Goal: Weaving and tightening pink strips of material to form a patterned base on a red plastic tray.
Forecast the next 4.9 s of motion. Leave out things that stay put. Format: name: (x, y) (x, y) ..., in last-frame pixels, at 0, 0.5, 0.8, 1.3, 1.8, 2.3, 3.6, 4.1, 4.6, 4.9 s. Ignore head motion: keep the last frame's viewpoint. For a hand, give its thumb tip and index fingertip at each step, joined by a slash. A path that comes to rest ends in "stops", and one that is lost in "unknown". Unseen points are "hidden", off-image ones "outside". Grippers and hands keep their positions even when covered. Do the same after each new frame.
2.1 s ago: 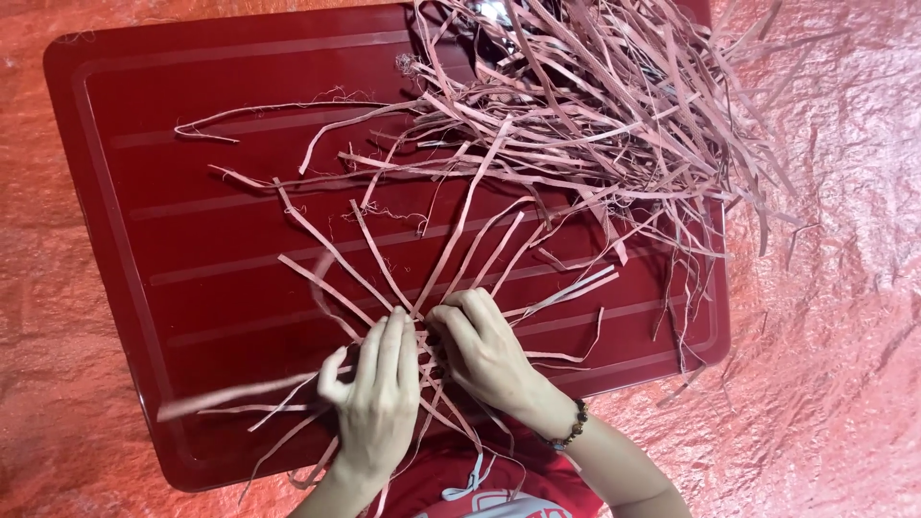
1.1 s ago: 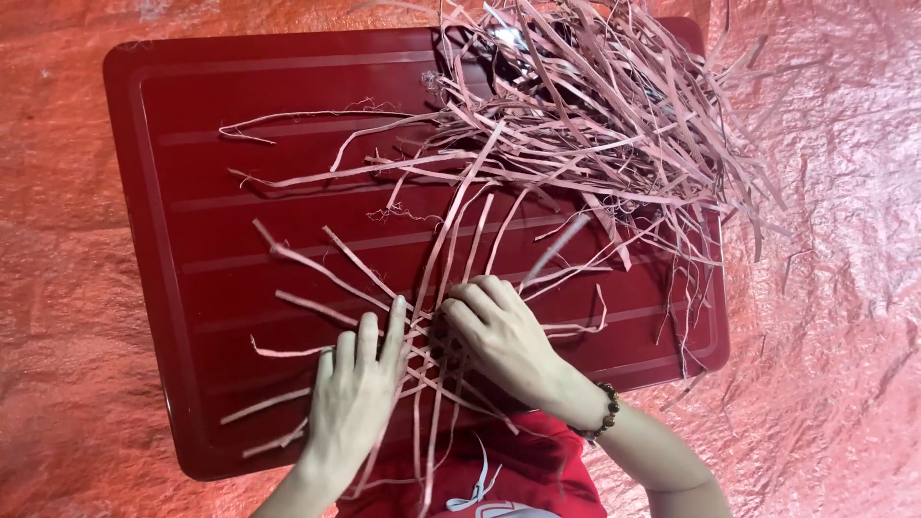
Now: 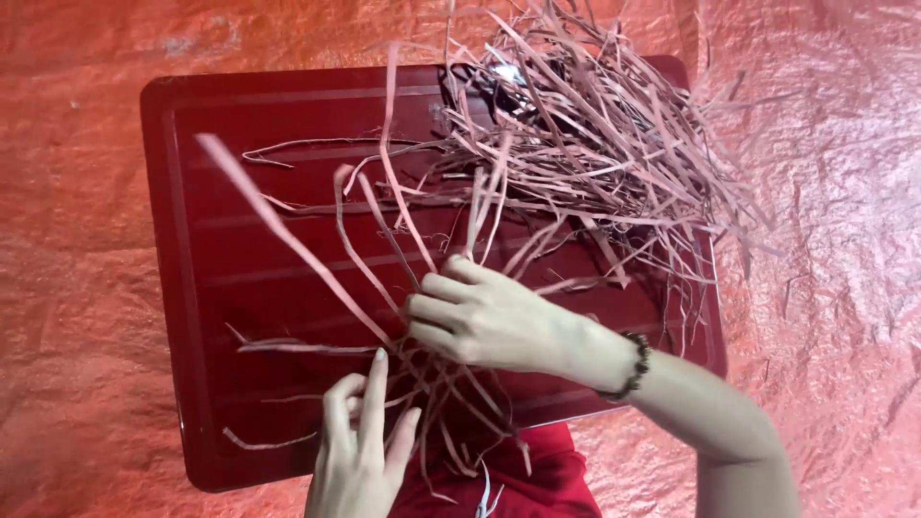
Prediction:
woven base of pink strips: (437, 353) (432, 332) (427, 337) (424, 335) (422, 336) (420, 339) (426, 336) stops
left hand: (415, 412)/(383, 360) (409, 430)/(372, 402) (407, 325)/(409, 290) (398, 324)/(406, 318) (394, 328)/(400, 327) (416, 340)/(409, 313) (427, 363)/(407, 312) (426, 379)/(411, 317) (422, 375)/(408, 310) (415, 367)/(408, 308)
right hand: (419, 326)/(421, 324) (417, 319)/(409, 300) (422, 318)/(419, 298) (432, 316)/(421, 310) (424, 310)/(405, 269) (426, 319)/(405, 296) (463, 328)/(437, 309) (440, 353)/(442, 313) (448, 375)/(439, 306) (445, 371)/(438, 306)

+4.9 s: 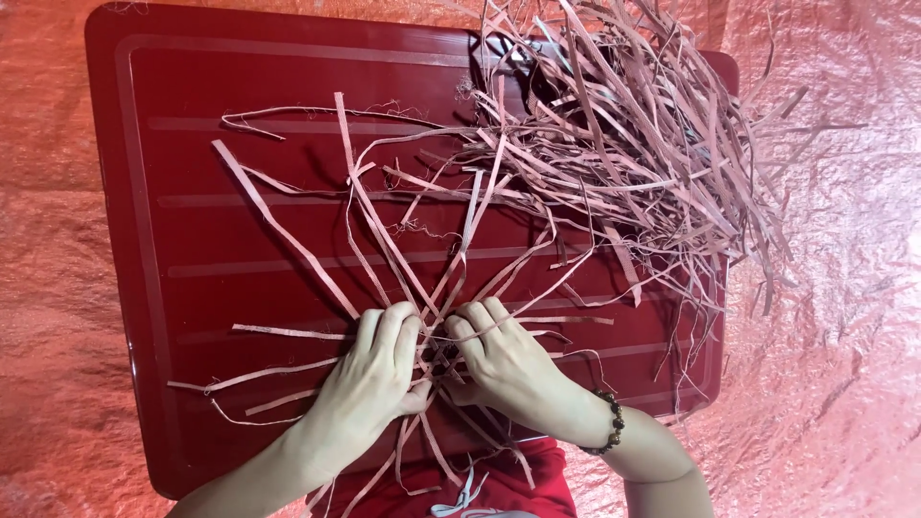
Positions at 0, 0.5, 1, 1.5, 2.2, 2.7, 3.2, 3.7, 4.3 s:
woven base of pink strips: (436, 355) (435, 353) (431, 369) (419, 371) (420, 374) (415, 376) (420, 377) stops
left hand: (418, 381)/(417, 320) (427, 401)/(418, 322) (398, 362)/(413, 345) (372, 365)/(403, 351) (385, 363)/(401, 350) (387, 340)/(395, 319) (391, 332)/(399, 335) (391, 349)/(393, 343) (394, 353)/(397, 348)
right hand: (450, 386)/(451, 319) (456, 388)/(454, 322) (429, 353)/(419, 292) (415, 350)/(403, 290) (416, 357)/(413, 343) (412, 356)/(399, 325) (420, 353)/(407, 329) (436, 338)/(447, 340) (426, 339)/(417, 322)

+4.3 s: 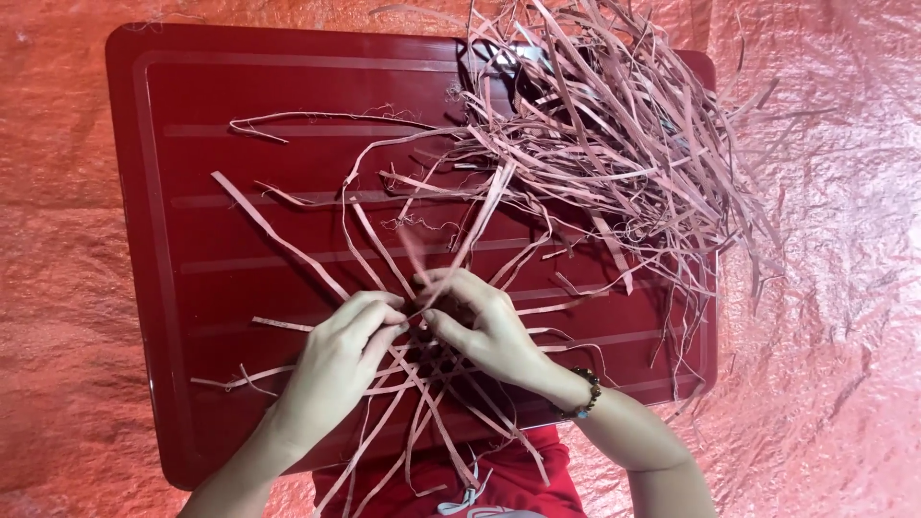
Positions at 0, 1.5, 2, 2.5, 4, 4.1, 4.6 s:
left hand: (399, 330)/(402, 325) (403, 336)/(409, 338) (399, 328)/(402, 324) (399, 322)/(411, 327) (392, 319)/(415, 314) (391, 320)/(415, 308) (377, 307)/(410, 287)
right hand: (428, 315)/(419, 299) (420, 311)/(433, 313) (459, 315)/(421, 319) (429, 338)/(402, 326) (449, 303)/(465, 296) (449, 304)/(470, 305) (426, 311)/(419, 305)

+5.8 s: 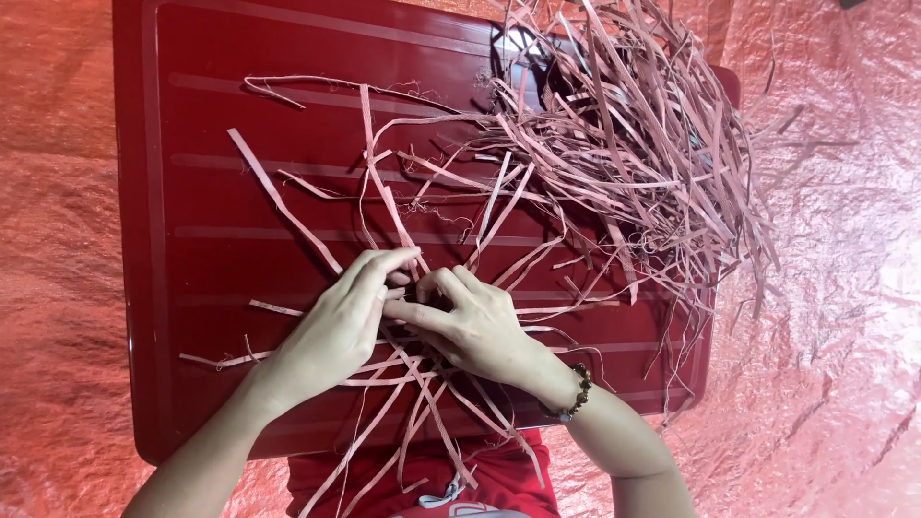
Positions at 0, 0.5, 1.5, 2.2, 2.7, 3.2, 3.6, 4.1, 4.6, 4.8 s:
woven base of pink strips: (427, 341) (429, 343) (441, 340) (445, 342) stops
left hand: (378, 288)/(417, 253) (367, 281)/(389, 239) (398, 350)/(389, 332) (405, 353)/(397, 351) (414, 352)/(409, 349) (415, 353)/(412, 345) (408, 348)/(402, 349) (405, 347)/(401, 338) (400, 356)/(393, 337) (404, 353)/(393, 338)
right hand: (411, 320)/(388, 304) (417, 308)/(403, 291) (420, 314)/(402, 275) (425, 323)/(403, 304) (430, 322)/(413, 305) (419, 348)/(413, 313) (420, 339)/(421, 319) (431, 331)/(432, 319) (420, 335)/(419, 319) (419, 331)/(420, 317)

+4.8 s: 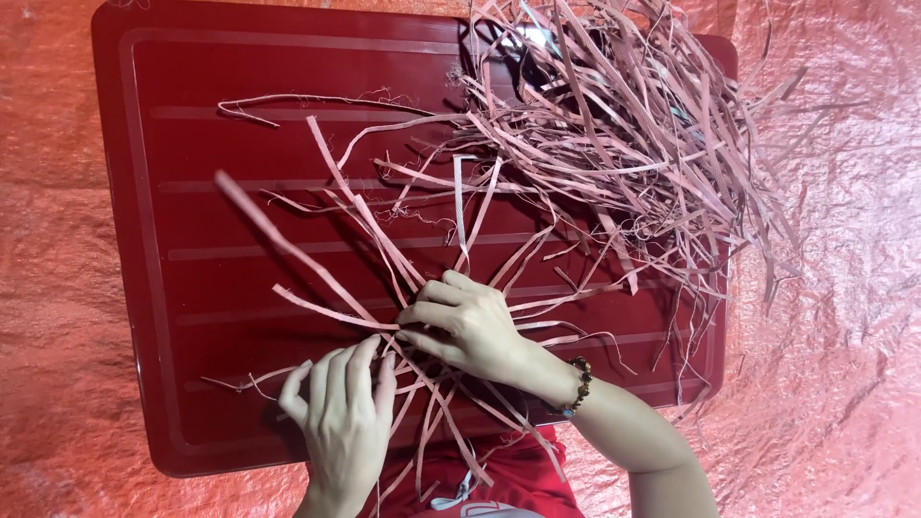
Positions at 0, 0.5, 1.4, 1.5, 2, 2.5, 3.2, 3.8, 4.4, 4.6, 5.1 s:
woven base of pink strips: (435, 345) (435, 345) (437, 346) (436, 346) (437, 345) (444, 343) (450, 342) (450, 339) (453, 334) (456, 330) (459, 328)
left hand: (389, 355)/(375, 340) (394, 357)/(387, 351) (402, 356)/(395, 351) (401, 352)/(389, 350) (399, 352)/(382, 334) (397, 342)/(404, 339) (400, 339)/(391, 330) (405, 325)/(388, 317) (433, 353)/(402, 325) (428, 352)/(403, 320) (421, 340)/(417, 309)
right hand: (400, 333)/(402, 319) (400, 335)/(403, 320) (407, 334)/(410, 327) (407, 334)/(410, 327) (408, 329)/(407, 325) (412, 321)/(410, 321) (428, 330)/(420, 320) (426, 329)/(424, 320) (433, 333)/(419, 315) (445, 313)/(435, 300) (475, 297)/(460, 291)

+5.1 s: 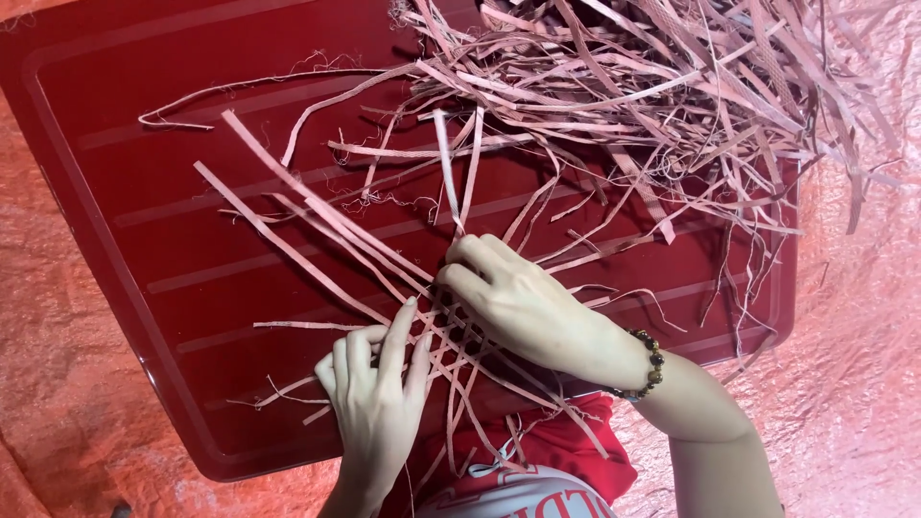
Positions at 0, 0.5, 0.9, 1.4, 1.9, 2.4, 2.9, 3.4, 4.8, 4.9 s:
left hand: (424, 337)/(410, 307) (425, 334)/(418, 303) (420, 338)/(422, 308) (438, 334)/(422, 305) (453, 327)/(432, 293) (463, 340)/(434, 296) (453, 330)/(438, 298) (452, 329)/(439, 302) (464, 331)/(435, 308) (462, 335)/(432, 302)
right hand: (472, 286)/(452, 284) (466, 286)/(467, 288) (477, 287)/(471, 296) (474, 290)/(476, 292) (467, 287)/(477, 291) (471, 292)/(468, 291) (458, 297)/(463, 289) (464, 306)/(460, 302) (462, 299)/(462, 297) (469, 304)/(460, 299)

